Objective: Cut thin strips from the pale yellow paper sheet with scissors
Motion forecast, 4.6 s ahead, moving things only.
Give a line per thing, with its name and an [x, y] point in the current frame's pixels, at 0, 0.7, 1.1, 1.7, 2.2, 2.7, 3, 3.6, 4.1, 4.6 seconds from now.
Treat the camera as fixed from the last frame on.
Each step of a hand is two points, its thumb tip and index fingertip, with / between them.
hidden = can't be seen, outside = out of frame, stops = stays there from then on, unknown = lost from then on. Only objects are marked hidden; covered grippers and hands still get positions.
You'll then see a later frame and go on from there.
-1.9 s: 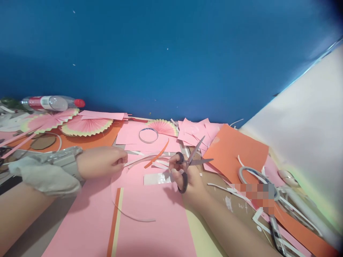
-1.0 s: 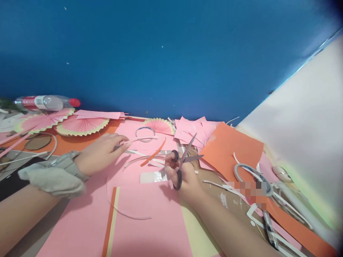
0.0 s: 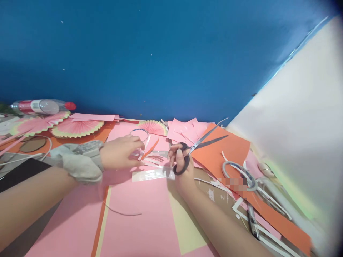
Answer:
black-handled scissors: [192, 148] [189, 148] [188, 148] [185, 148] [183, 149] [158, 163] [159, 162] [169, 153] [186, 145] [192, 146]
bunch of pink and orange paper strips: [144, 155] [138, 156] [140, 156] [140, 141] [131, 141] [134, 138] [128, 136] [120, 133] [147, 154] [148, 158]
pale yellow paper strip: hidden hidden hidden hidden [122, 168] [143, 165] [141, 159] [121, 191] stops
left hand: [144, 163]/[142, 153] [133, 157]/[129, 163] [147, 162]/[138, 150] [142, 143]/[140, 147] [133, 142]/[130, 151] [139, 138]/[143, 134] [130, 133]/[137, 129] [126, 133]/[131, 136] [149, 158]/[145, 164] [146, 162]/[146, 164]
right hand: [178, 149]/[172, 151] [175, 149]/[170, 151] [171, 152]/[168, 153] [171, 152]/[168, 154] [166, 153]/[165, 153] [144, 176]/[148, 170] [148, 170]/[153, 174] [155, 163]/[153, 159] [167, 148]/[166, 148] [177, 146]/[173, 138]

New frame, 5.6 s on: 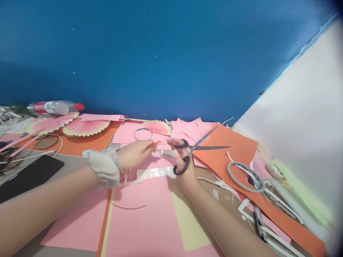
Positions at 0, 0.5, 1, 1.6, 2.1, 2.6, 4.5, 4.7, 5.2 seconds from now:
black-handled scissors: [193, 148] [193, 147] [190, 148] [188, 149] [187, 147] [191, 147] [184, 152] [173, 147] [160, 156]
pale yellow paper sheet: [188, 223] [188, 223] [188, 223] [188, 223] [188, 223] [188, 223] [160, 126] [140, 109] [130, 106]
bunch of pink and orange paper strips: [142, 151] [97, 132] [95, 148] [87, 148] stops
thin curved paper sliver: [121, 207] [121, 207] [121, 207] [122, 197] [122, 185] [146, 135] hidden hidden hidden
pale yellow paper strip: [123, 184] [123, 184] [123, 184] [127, 178] [125, 182] [149, 136] hidden hidden hidden
left hand: [156, 147]/[155, 152] [114, 128]/[117, 124] [108, 144]/[109, 132] [124, 193]/[120, 200] [120, 183]/[115, 188] [147, 130]/[153, 125] [150, 154]/[149, 158] [137, 145]/[138, 153] [133, 145]/[133, 148]
right hand: [173, 150]/[172, 143] [175, 147]/[173, 142] [172, 150]/[170, 145] [170, 151]/[169, 148] [170, 151]/[168, 149] [173, 148]/[171, 146] [163, 154]/[165, 159] [166, 153]/[156, 152] [153, 170]/[149, 164]

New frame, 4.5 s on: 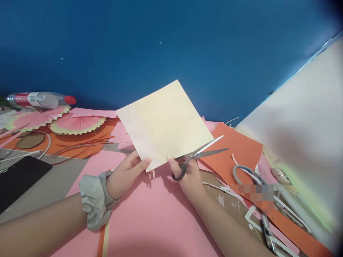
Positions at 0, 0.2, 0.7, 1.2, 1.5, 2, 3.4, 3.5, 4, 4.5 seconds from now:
black-handled scissors: [192, 156] [179, 150] [164, 160] [161, 163] [181, 151] [196, 150] [179, 161] [178, 162] [201, 147] [195, 148]
pale yellow paper sheet: [163, 125] [141, 105] [129, 101] [144, 107] [155, 115] [162, 130] [150, 131] [151, 134] [151, 134] [161, 145]
left hand: [153, 158]/[152, 161] [138, 147]/[139, 155] [133, 147]/[133, 150] [142, 155]/[141, 156] [144, 157]/[146, 174] [153, 164]/[157, 166] [144, 153]/[152, 153] [140, 149]/[147, 148] [134, 143]/[136, 150] [149, 156]/[155, 152]
right hand: [167, 158]/[169, 163] [171, 157]/[159, 154] [157, 177]/[150, 168] [158, 179]/[152, 177] [174, 162]/[167, 164] [169, 154]/[176, 165] [157, 167]/[161, 170] [157, 167]/[161, 169] [181, 146]/[182, 150] [173, 151]/[176, 160]

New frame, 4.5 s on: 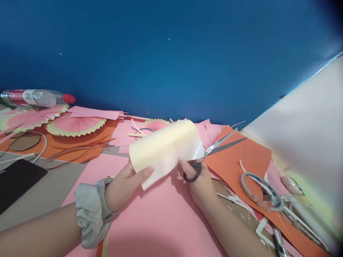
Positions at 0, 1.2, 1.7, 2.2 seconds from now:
black-handled scissors: [204, 155] [177, 163] [161, 184] [161, 184]
pale yellow paper sheet: [165, 150] [127, 162] [112, 157] [112, 165]
left hand: [154, 164]/[160, 158] [151, 167]/[148, 196] [148, 169]/[152, 184] [151, 175]/[149, 199]
right hand: [179, 157]/[182, 167] [174, 174]/[158, 173] [155, 207]/[151, 199] [158, 206]/[152, 201]

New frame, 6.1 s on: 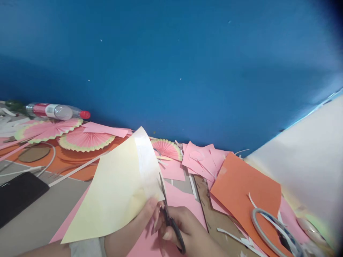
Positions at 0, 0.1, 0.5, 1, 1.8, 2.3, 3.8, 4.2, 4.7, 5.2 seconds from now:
black-handled scissors: [166, 207] [166, 206] [167, 203] [167, 204] [169, 205] [171, 209] [174, 205] [174, 205] [175, 203] [175, 201]
right hand: [161, 232]/[159, 238] [159, 229]/[157, 236] [161, 230]/[160, 236] [160, 229]/[158, 235] [165, 231]/[156, 232] [166, 228]/[156, 231] [168, 223]/[157, 228] [170, 223]/[156, 229] [171, 223]/[157, 230] [173, 223]/[157, 231]

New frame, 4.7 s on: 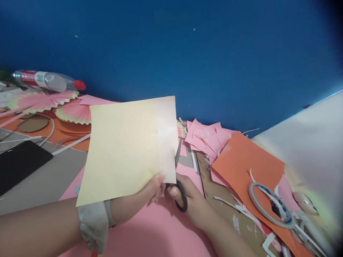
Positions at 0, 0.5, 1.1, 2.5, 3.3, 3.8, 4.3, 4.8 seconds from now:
black-handled scissors: [176, 171] [177, 170] [178, 168] [178, 166] stops
left hand: [163, 173]/[153, 202] [162, 174]/[153, 201] [163, 174]/[154, 200] [163, 176]/[155, 200] [164, 176]/[156, 201] [165, 176]/[158, 199] [164, 177]/[162, 195] [166, 176]/[160, 198]

